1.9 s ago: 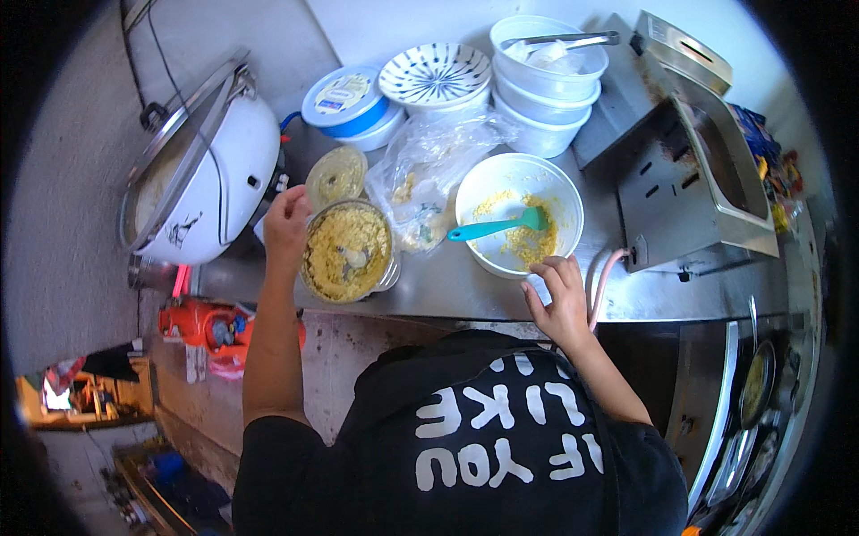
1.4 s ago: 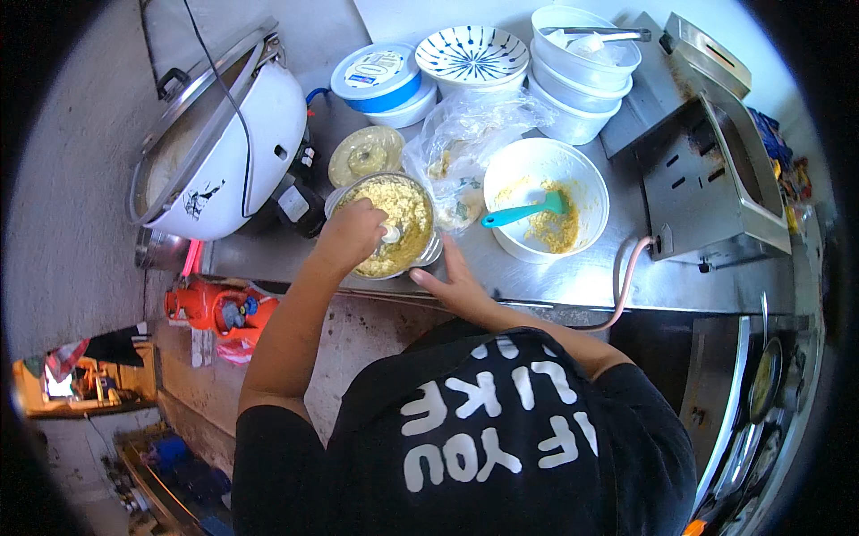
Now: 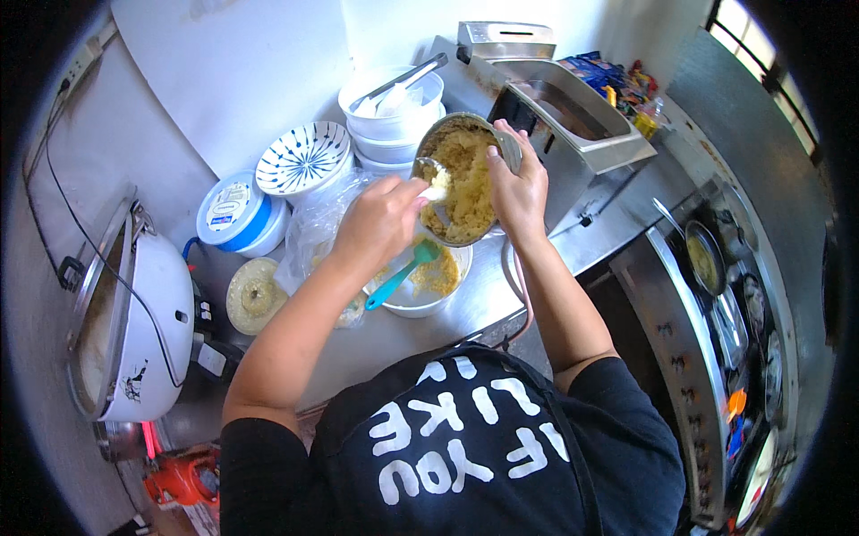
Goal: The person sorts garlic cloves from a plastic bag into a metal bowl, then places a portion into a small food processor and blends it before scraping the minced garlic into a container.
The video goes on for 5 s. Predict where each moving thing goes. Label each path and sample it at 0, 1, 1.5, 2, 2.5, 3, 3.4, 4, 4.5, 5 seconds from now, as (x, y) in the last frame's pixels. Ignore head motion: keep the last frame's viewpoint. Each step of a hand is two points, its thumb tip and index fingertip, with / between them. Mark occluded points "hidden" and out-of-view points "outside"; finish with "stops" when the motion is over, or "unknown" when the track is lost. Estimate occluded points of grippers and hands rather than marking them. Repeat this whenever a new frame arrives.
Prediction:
steel food processor bowl: (463, 178) (456, 168) (452, 175) (474, 173) (491, 174) (457, 173) (439, 163) (442, 152) (441, 159) (442, 148)
teal spatula: (401, 275) (401, 275) (401, 275) (403, 272) (413, 258) (400, 136) (366, 194) (386, 207) (375, 184) (380, 245)
food processor blade: (434, 185) (340, 229) (250, 276) stops
left hand: (421, 201)/(423, 186) (302, 247)/(312, 254) (234, 276)/(230, 286) (383, 296)/(368, 291) (374, 264)/(378, 256) (337, 170)/(361, 134) (359, 203)/(357, 199) (358, 230)/(368, 208) (340, 222)/(350, 190) (369, 261)/(376, 242)
right hand: (490, 150)/(497, 125) (496, 145)/(501, 128) (509, 152)/(516, 133) (520, 157)/(529, 137) (521, 157)/(525, 137) (480, 149)/(476, 122) (458, 194)/(437, 165) (462, 193)/(441, 171) (469, 168)/(463, 142) (467, 188)/(448, 165)

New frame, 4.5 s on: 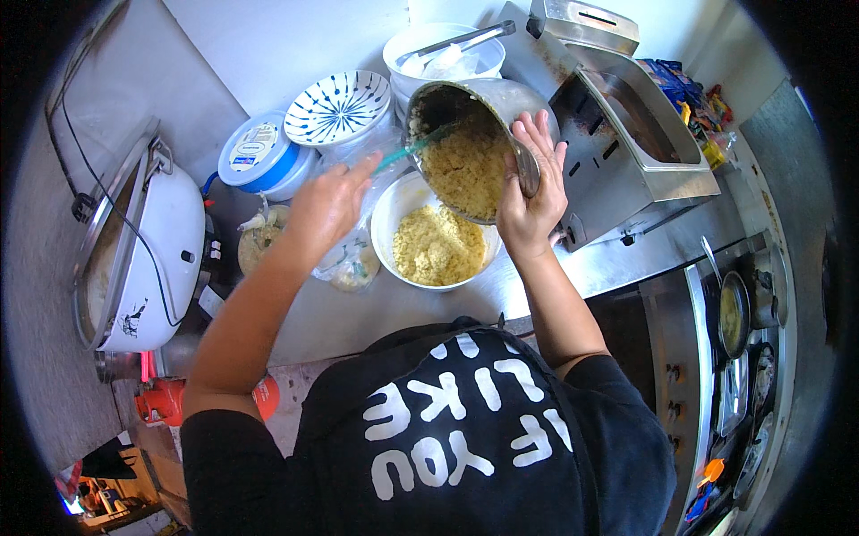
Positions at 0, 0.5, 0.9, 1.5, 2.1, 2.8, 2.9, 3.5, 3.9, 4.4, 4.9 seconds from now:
steel food processor bowl: (479, 147) (485, 133) (501, 139) (476, 159) (465, 138) (494, 146) (492, 145) (455, 127) (437, 146) (433, 154) (483, 151)
teal spatula: (407, 151) (401, 217) (419, 225) (390, 115) (404, 224) (401, 211) (398, 202) (446, 162) (407, 112) (418, 186) (408, 239)
left hand: (361, 186)/(378, 154) (385, 232)/(398, 213) (371, 272)/(383, 246) (316, 154)/(358, 123) (381, 248)/(393, 227) (357, 272)/(364, 245) (370, 242)/(382, 231) (406, 205)/(417, 169) (367, 137)/(384, 112) (379, 209)/(402, 189) (361, 289)/(370, 263)
right hand: (513, 159)/(512, 129) (506, 179)/(489, 151) (526, 168)/(520, 136) (517, 149)/(517, 121) (499, 175)/(487, 144) (541, 146)/(554, 122) (544, 145)/(554, 122) (526, 117)/(523, 93) (512, 107)/(498, 89) (460, 181)/(446, 156) (518, 154)/(514, 130)

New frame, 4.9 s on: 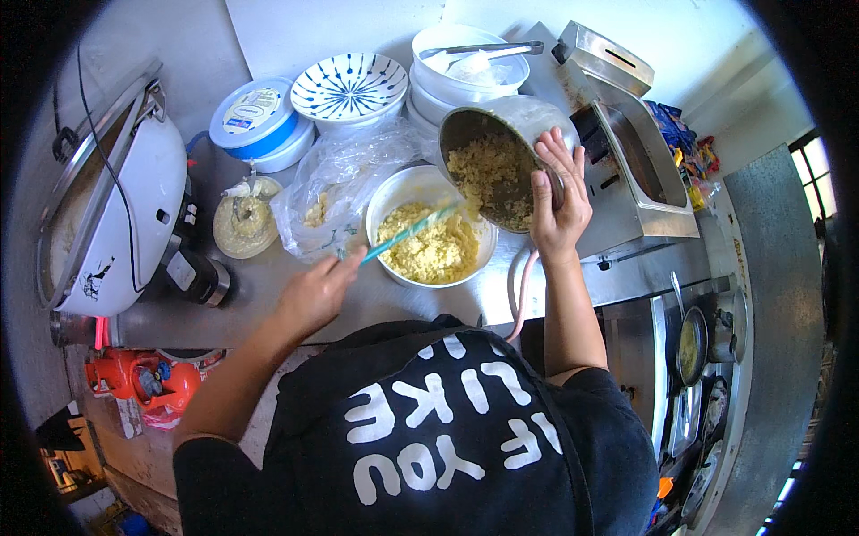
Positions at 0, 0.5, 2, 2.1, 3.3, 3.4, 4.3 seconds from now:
steel food processor bowl: (503, 161) (481, 155) (464, 145) (469, 149) (463, 138) (453, 136) (499, 150)
teal spatula: (407, 233) (479, 217) (408, 197) (410, 206) (393, 177) (378, 162) (398, 234)
left hand: (348, 277)/(361, 252) (438, 253)/(455, 228) (362, 220)/(398, 198) (359, 225)/(394, 204) (360, 204)/(380, 176) (348, 193)/(368, 165) (351, 250)/(366, 233)
right hand: (536, 171)/(538, 148) (548, 163)/(548, 137) (493, 185)/(488, 157) (497, 185)/(492, 158) (488, 184)/(489, 151) (477, 198)/(478, 161) (568, 161)/(568, 140)

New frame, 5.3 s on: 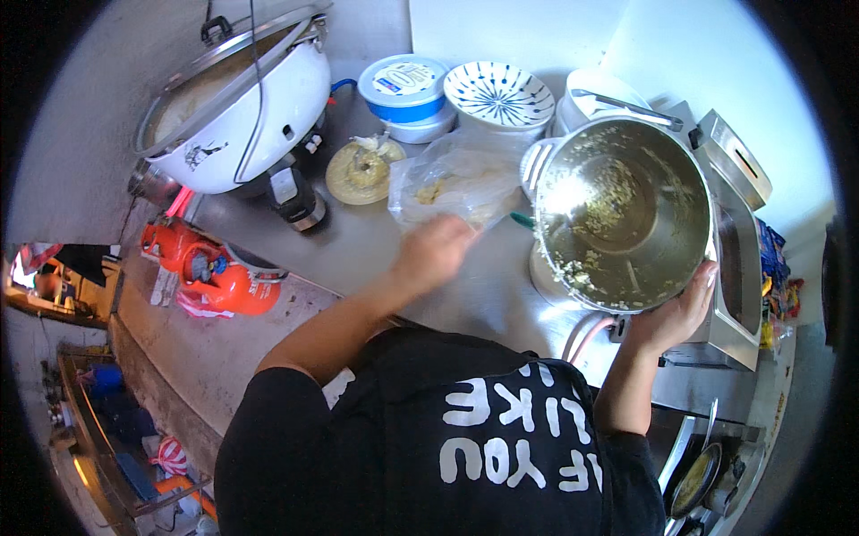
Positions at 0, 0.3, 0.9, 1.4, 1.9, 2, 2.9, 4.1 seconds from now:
steel food processor bowl: (620, 214) (508, 215) (469, 290) (474, 281) (494, 281) (494, 280) (487, 286) (487, 286)
food processor blade: (372, 145) (371, 143) (395, 114) (467, 281) (486, 279) (491, 286) stops
large clear plastic garlic bag: (454, 184) (454, 184) (454, 184) (454, 184) (454, 184) (454, 184) (418, 172) (429, 197)
left hand: (461, 239)/(475, 228) (361, 135)/(354, 121) (369, 102)/(375, 92) (459, 267)/(462, 265) (488, 252)/(495, 245) (467, 188)/(474, 177) (403, 127)/(408, 128) (406, 155)/(413, 130)
right hand: (712, 268)/(689, 246) (633, 240)/(607, 211) (530, 323)/(529, 309) (530, 313)/(523, 300) (553, 299)/(544, 288) (561, 305)/(549, 292) (439, 224)/(447, 219) (462, 189)/(466, 179)

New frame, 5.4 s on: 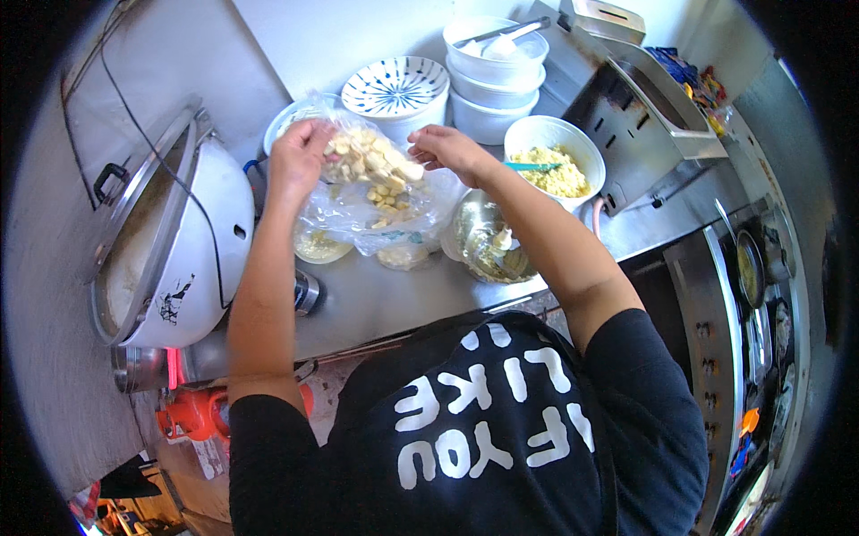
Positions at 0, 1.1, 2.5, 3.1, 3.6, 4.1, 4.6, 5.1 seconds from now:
small clear plastic garlic bag: (369, 163) (512, 199) (534, 198) (540, 196) (507, 189) (460, 182) (556, 188) (616, 221)
large clear plastic garlic bag: (387, 214) (387, 214) (387, 214) (387, 214) (403, 209) stops
left hand: (330, 128)/(336, 129) (485, 221)/(504, 200) (524, 162)/(522, 163) (527, 147)/(527, 148) (391, 240)/(385, 243) (353, 180)/(356, 181) (353, 184)/(356, 183) (347, 185)/(345, 186)
right hand: (412, 138)/(409, 147) (540, 148)/(530, 139) (556, 161)/(543, 154) (536, 151)/(539, 151) (494, 157)/(503, 149) (457, 153)/(473, 152) (575, 144)/(582, 148) (642, 186)/(647, 191)

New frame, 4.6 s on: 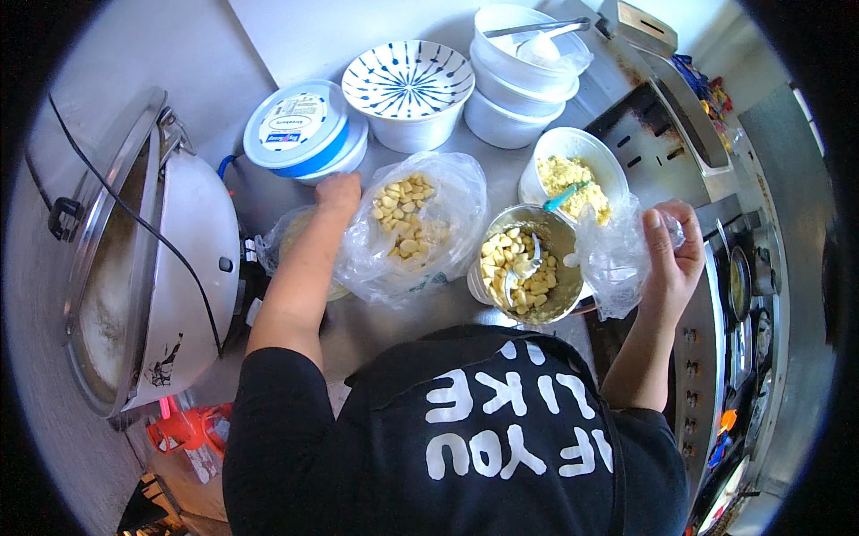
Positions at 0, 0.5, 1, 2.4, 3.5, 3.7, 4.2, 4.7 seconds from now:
small clear plastic garlic bag: (617, 255) (664, 294) (665, 303) (495, 258) (504, 232) (496, 244) (491, 229) (485, 215)
large clear plastic garlic bag: (409, 228) (409, 228) (409, 228) (408, 247) (400, 230) (402, 232) (400, 203) (415, 190)
left hand: (351, 183)/(353, 181) (343, 184)/(340, 183) (382, 167)/(374, 149) (355, 191)/(367, 178) (340, 172)/(338, 156) (350, 157)/(351, 142) (330, 214)/(284, 173) (393, 236)/(390, 231)
right hand: (648, 215)/(650, 216) (696, 267)/(697, 269) (689, 270)/(691, 275) (432, 213)/(437, 206) (445, 159)/(439, 165) (411, 180)/(417, 166) (431, 133)/(409, 138) (443, 122)/(430, 123)

